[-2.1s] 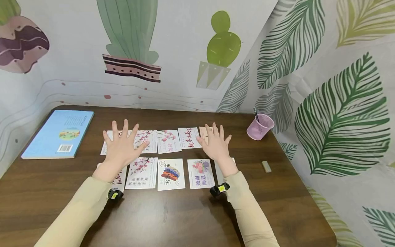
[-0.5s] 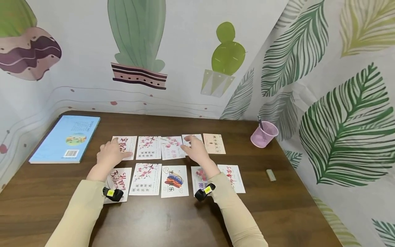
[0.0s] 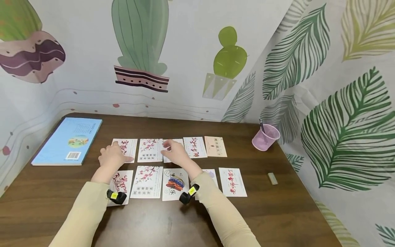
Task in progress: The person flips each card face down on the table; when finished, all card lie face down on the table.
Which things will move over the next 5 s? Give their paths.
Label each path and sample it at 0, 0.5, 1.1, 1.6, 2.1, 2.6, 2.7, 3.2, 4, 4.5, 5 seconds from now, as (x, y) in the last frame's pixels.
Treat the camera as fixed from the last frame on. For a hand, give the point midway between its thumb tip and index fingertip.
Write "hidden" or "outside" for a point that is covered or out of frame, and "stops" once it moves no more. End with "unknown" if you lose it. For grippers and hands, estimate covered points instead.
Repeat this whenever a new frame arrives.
white card with bold red calligraphy: (123, 150) (123, 150) (123, 150) (122, 148) (121, 146) (122, 142) (122, 141) (123, 139) (121, 145) (122, 148) (122, 150)
left hand: (123, 152) (123, 153) (119, 150) (111, 142) (113, 143) (116, 139) (119, 139) (125, 140) (113, 146) (113, 150) (113, 151)
right hand: (162, 148) (136, 152) (132, 155) (132, 155) (131, 152) (120, 140) (119, 139) (125, 137) (131, 143) (134, 146) (136, 147)

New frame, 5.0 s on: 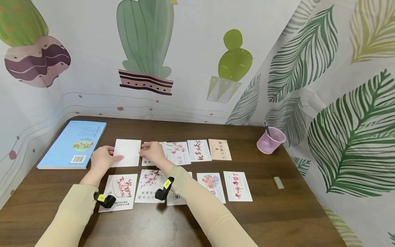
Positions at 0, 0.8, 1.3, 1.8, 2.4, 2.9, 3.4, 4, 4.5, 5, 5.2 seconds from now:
plum blossom card with dark text: (154, 154) (154, 154) (154, 154) (154, 153) (154, 151) (154, 148) (154, 142) (153, 143) (154, 149) (154, 153) (154, 153)
left hand: (117, 155) (124, 148) (145, 148) (147, 151) (144, 146) (146, 143) (151, 139) (153, 141) (145, 148) (146, 153) (146, 154)
right hand: (140, 150) (159, 150) (162, 155) (161, 156) (159, 155) (158, 151) (151, 137) (161, 138) (163, 144) (164, 150) (164, 151)

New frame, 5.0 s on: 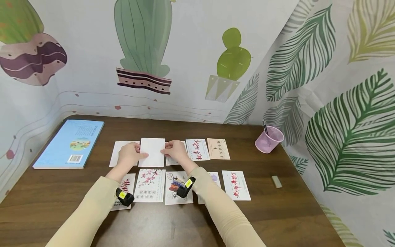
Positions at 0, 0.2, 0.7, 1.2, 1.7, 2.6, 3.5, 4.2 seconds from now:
left hand: (144, 152) (144, 153) (144, 155) (147, 148) (167, 152) (170, 156) (166, 150) (168, 147)
right hand: (163, 149) (163, 150) (163, 152) (167, 148) (181, 150) (182, 157) (180, 156) (177, 149)

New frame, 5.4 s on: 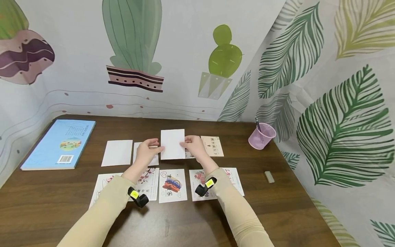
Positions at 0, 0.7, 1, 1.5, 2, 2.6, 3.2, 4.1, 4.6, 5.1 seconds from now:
pink blossom card with pink text: (173, 144) (170, 150) stops
white card with red calligraphy: (192, 148) (192, 148) (192, 148) (192, 148) (192, 148) (192, 148) (192, 147) (192, 145) (195, 142) (191, 139)
left hand: (161, 143) (161, 151) (160, 151) (160, 152) (169, 148) (187, 153) (187, 155) (186, 154) (188, 149) (194, 138)
right hand: (181, 142) (179, 147) (180, 149) (180, 150) (189, 145) (200, 144) (200, 144) (197, 146) (200, 143) (195, 141)

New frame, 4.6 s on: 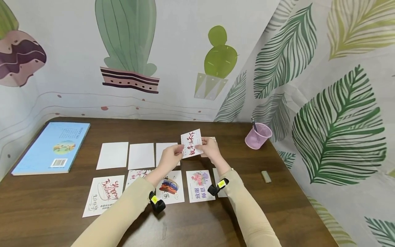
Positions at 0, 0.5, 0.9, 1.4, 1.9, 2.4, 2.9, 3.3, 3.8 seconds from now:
white card with red calligraphy: (191, 143) (188, 140) (187, 137) (189, 140) (191, 146) (192, 151) (191, 153) stops
left hand: (184, 150) (191, 139) (190, 137) (183, 140) (182, 147) (181, 149) (183, 150) stops
right hand: (197, 143) (192, 141) (187, 141) (199, 140) (199, 147) (202, 151) stops

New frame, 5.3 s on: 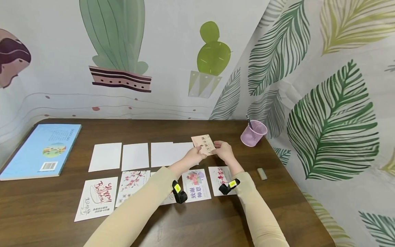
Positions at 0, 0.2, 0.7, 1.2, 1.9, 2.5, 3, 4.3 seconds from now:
peach card with dark characters: (204, 145) (204, 145) (205, 143) (204, 139) (192, 135) (194, 138) (199, 142) (209, 150)
left hand: (205, 151) (205, 152) (204, 153) (202, 145) (195, 137) (191, 141) (194, 144) (202, 151)
right hand: (214, 147) (214, 146) (211, 144) (209, 141) (193, 143) (199, 142) (208, 142) (218, 149)

